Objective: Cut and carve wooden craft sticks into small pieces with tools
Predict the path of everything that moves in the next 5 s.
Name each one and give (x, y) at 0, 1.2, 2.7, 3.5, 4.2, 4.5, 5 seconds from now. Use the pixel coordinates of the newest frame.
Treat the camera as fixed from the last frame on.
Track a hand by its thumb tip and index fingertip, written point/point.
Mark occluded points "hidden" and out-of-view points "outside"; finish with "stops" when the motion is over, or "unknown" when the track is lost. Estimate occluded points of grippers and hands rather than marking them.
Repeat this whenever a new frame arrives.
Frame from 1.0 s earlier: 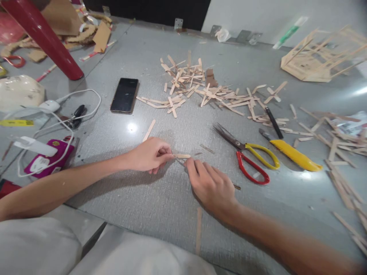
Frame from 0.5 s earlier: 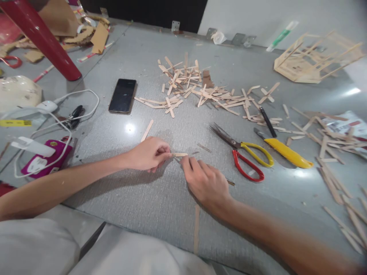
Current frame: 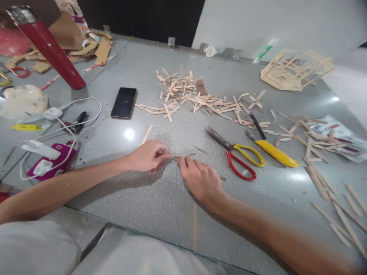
notched wooden craft stick: (174, 157) (205, 172) (200, 163) (196, 167) (181, 164) stops
slim metal craft knife: (199, 169) (254, 180) (231, 180) (227, 174) (209, 178) stops
left hand: (172, 157)/(163, 166) (196, 179)/(201, 173) (202, 177)/(191, 172) (183, 173)/(186, 172) (178, 161)/(175, 171) stops
right hand: (190, 163)/(185, 167) (224, 174)/(220, 172) (213, 174)/(206, 165) (206, 166)/(207, 165) (203, 174)/(190, 165) (201, 174)/(189, 167) (200, 174)/(187, 167)

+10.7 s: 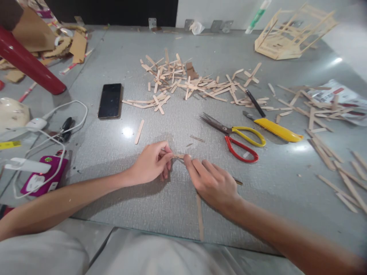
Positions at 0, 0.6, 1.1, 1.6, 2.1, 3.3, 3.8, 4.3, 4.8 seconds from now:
notched wooden craft stick: (178, 156) (178, 156) (192, 159) (198, 169) (199, 169) (197, 174) (199, 168) (180, 157) (179, 157)
slim metal craft knife: (208, 170) (208, 170) (218, 156) (221, 155) (217, 159) (227, 156) (227, 157) (209, 168) (209, 169)
left hand: (175, 153)/(172, 161) (176, 153)/(171, 161) (187, 164)/(186, 166) (195, 184)/(197, 171) (195, 183)/(194, 184) (188, 173)/(188, 179) (198, 176)/(194, 184) (171, 156)/(166, 167) (172, 157)/(166, 168)
right hand: (195, 163)/(188, 157) (194, 162)/(188, 156) (201, 154)/(199, 154) (207, 156)/(201, 158) (201, 160)/(198, 163) (211, 157)/(207, 162) (211, 156)/(206, 156) (200, 166)/(186, 157) (202, 166)/(187, 157)

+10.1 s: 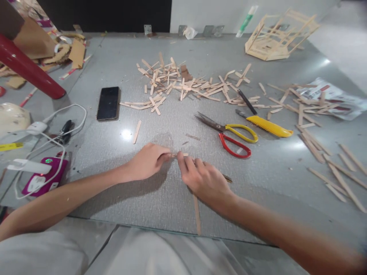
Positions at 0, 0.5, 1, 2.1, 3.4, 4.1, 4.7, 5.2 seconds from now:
notched wooden craft stick: (176, 155) (184, 146) (198, 162) (197, 182) (196, 176) (193, 141) (190, 142) (181, 145)
slim metal craft knife: (202, 168) (212, 157) (233, 154) (218, 157) (217, 156) (223, 153) (211, 166) (193, 162)
left hand: (170, 154)/(161, 165) (177, 150)/(181, 157) (196, 169)/(189, 169) (209, 191)/(199, 185) (202, 178)/(196, 178) (188, 158)/(189, 147) (181, 150)/(184, 150) (174, 150)/(173, 155)
right hand: (190, 162)/(181, 154) (193, 154)/(194, 138) (213, 155)/(209, 154) (199, 158)/(206, 173) (200, 154)/(201, 166) (214, 156)/(205, 150) (203, 166)/(195, 149) (186, 159)/(186, 160)

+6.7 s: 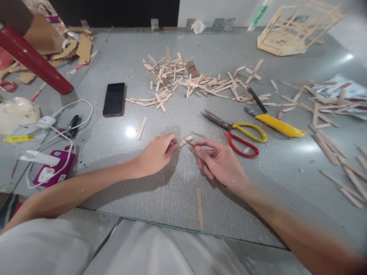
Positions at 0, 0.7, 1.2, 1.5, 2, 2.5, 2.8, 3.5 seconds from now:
notched wooden craft stick: (183, 142) (199, 157) (204, 158) (204, 159) (184, 151) (180, 152) stops
slim metal craft knife: (201, 152) (229, 166) (233, 162) (235, 159) (212, 161) (210, 162) stops
left hand: (179, 145)/(176, 151) (196, 158)/(197, 168) (199, 155)/(195, 165) (197, 157)/(197, 170) (177, 149)/(171, 158) (177, 151)/(165, 158) stops
right hand: (192, 146)/(191, 149) (216, 150)/(218, 155) (221, 150)/(222, 156) (222, 148)/(224, 155) (200, 153)/(193, 145) (206, 161)/(186, 153) stops

